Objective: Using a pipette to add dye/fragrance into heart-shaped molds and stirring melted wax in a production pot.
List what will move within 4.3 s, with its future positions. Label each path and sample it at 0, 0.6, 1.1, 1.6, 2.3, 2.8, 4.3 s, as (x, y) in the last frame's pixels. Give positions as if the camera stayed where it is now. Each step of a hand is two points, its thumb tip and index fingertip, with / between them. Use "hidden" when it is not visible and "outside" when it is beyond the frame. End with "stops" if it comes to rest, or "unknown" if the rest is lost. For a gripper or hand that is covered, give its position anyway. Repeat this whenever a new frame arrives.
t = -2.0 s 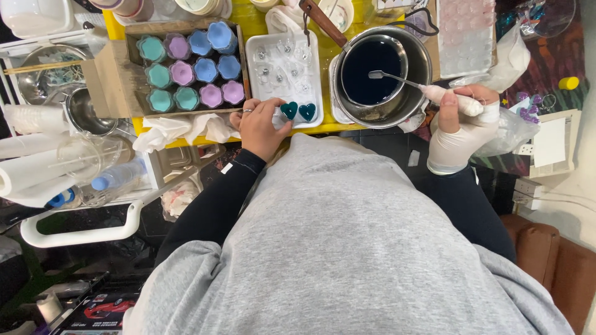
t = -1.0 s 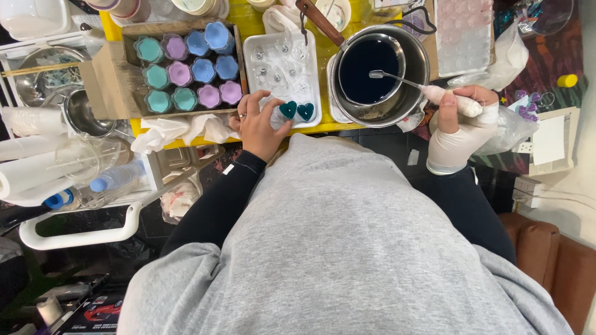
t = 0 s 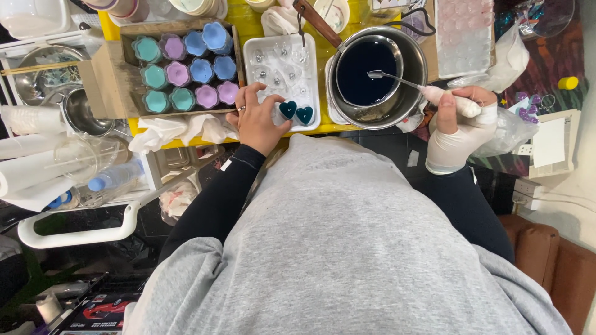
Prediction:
long metal spoon with pink and white wrapped handle: (426, 91) (425, 89) (426, 87) (420, 86) (410, 85) (408, 83) (422, 75)
left hand: (289, 125)/(282, 105) (259, 120)/(270, 104) (280, 134)/(293, 105) (322, 112)/(327, 84) (311, 107)/(309, 79) (228, 55)/(292, 60) (242, 126)/(231, 130)
right hand: (447, 98)/(460, 95) (447, 94)/(462, 89) (452, 93)/(465, 86) (439, 99)/(444, 96) (428, 100)/(429, 102) (427, 100)/(430, 99) (442, 83)/(449, 82)

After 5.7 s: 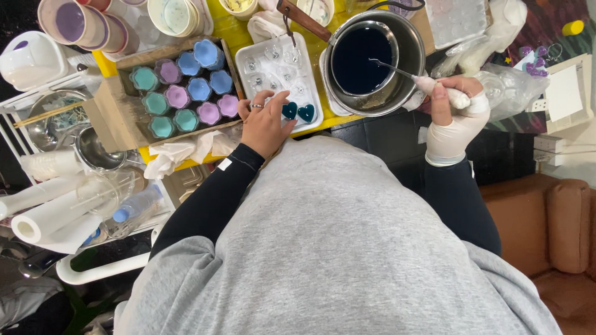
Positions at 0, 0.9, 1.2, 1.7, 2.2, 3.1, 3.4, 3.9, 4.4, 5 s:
left hand: (293, 123)/(286, 93) (297, 128)/(289, 94) (297, 128)/(291, 95) (288, 129)/(287, 116) (289, 138)/(293, 123) (293, 125)/(286, 101) (291, 122)/(282, 96) (283, 113)/(276, 91) (265, 119)/(260, 92) (301, 122)/(296, 92)

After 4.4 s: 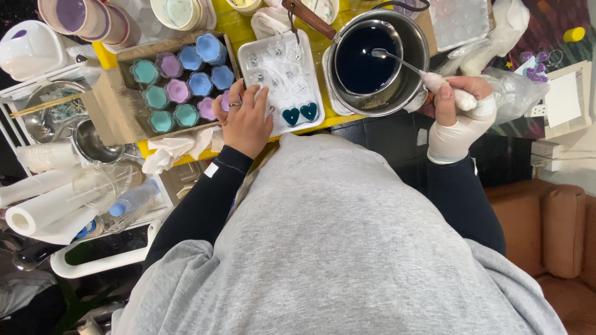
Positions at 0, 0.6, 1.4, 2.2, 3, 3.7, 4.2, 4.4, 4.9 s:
long metal spoon with pink and white wrapped handle: (426, 76) (421, 85) (422, 88) (419, 79) (419, 82) (428, 81) (431, 81) (424, 81) (429, 78)
left hand: (269, 117)/(265, 89) (305, 120)/(301, 90) (307, 116)/(304, 80) (257, 109)/(258, 91) (258, 121)/(264, 96) (265, 105)/(276, 98) (271, 104)/(280, 81) (267, 103)/(266, 74) (269, 115)/(270, 87)
right hand: (446, 87)/(451, 84) (435, 90)/(440, 89) (433, 92)/(438, 92) (434, 83)/(438, 82) (440, 75)/(441, 76) (451, 86)/(454, 84) (455, 86)/(458, 85) (440, 92)/(444, 96) (458, 85)/(460, 82)

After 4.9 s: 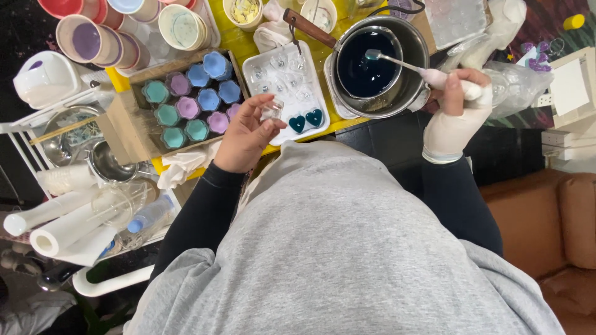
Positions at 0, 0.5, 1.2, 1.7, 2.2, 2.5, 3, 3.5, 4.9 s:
long metal spoon with pink and white wrapped handle: (425, 73) (402, 82) (433, 73) (452, 56) (459, 56) (464, 57) (481, 58) (496, 61) (468, 67)
clear heart-shaped mold with wick: (272, 111) (265, 113) (342, 99) (385, 95) (446, 88) (475, 83) (464, 74) (478, 65) (459, 68)
left hand: (273, 125)/(271, 97) (278, 127)/(285, 110) (323, 121)/(303, 80) (349, 112)/(331, 87) (378, 106)/(359, 80) (389, 101)/(376, 79) (397, 92)/(382, 72) (415, 83)/(399, 66) (395, 88)/(373, 71)
right hand: (454, 78)/(456, 75) (420, 91)/(425, 88) (456, 72)/(460, 69) (485, 46)/(486, 45) (486, 48)/(490, 45) (499, 44)/(498, 43) (526, 46)/(526, 44) (541, 48)/(545, 47) (495, 66)/(499, 62)

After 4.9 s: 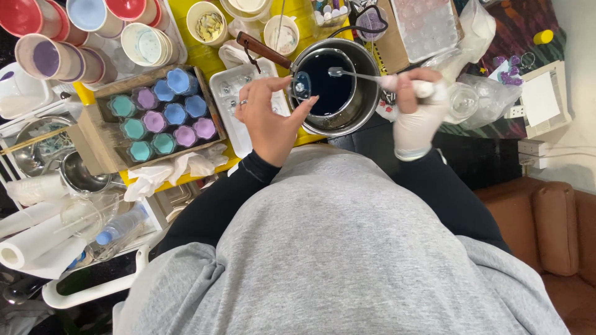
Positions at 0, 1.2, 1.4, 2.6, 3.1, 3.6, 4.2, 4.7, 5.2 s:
long metal spoon with pink and white wrapped handle: (382, 81) (401, 79) (397, 82) (405, 93) (375, 81) (397, 78) (399, 93) (381, 109) (392, 102)
clear heart-shaped mold with wick: (300, 87) (321, 82) (328, 81) (317, 83) (306, 87) (314, 87) (334, 82) (329, 82) (326, 82)
left hand: (314, 102)/(289, 85) (333, 98)/(309, 82) (339, 96)/(315, 81) (329, 97)/(305, 82) (319, 103)/(296, 84) (327, 102)/(303, 85) (344, 97)/(322, 79) (341, 97)/(317, 80) (340, 98)/(316, 81)
right hand: (405, 81)/(409, 76) (437, 68)/(438, 69) (433, 72)/(438, 72) (436, 100)/(440, 98) (401, 73)/(403, 72) (430, 70)/(432, 68) (429, 88)/(434, 86) (395, 120)/(404, 122) (416, 107)/(422, 109)

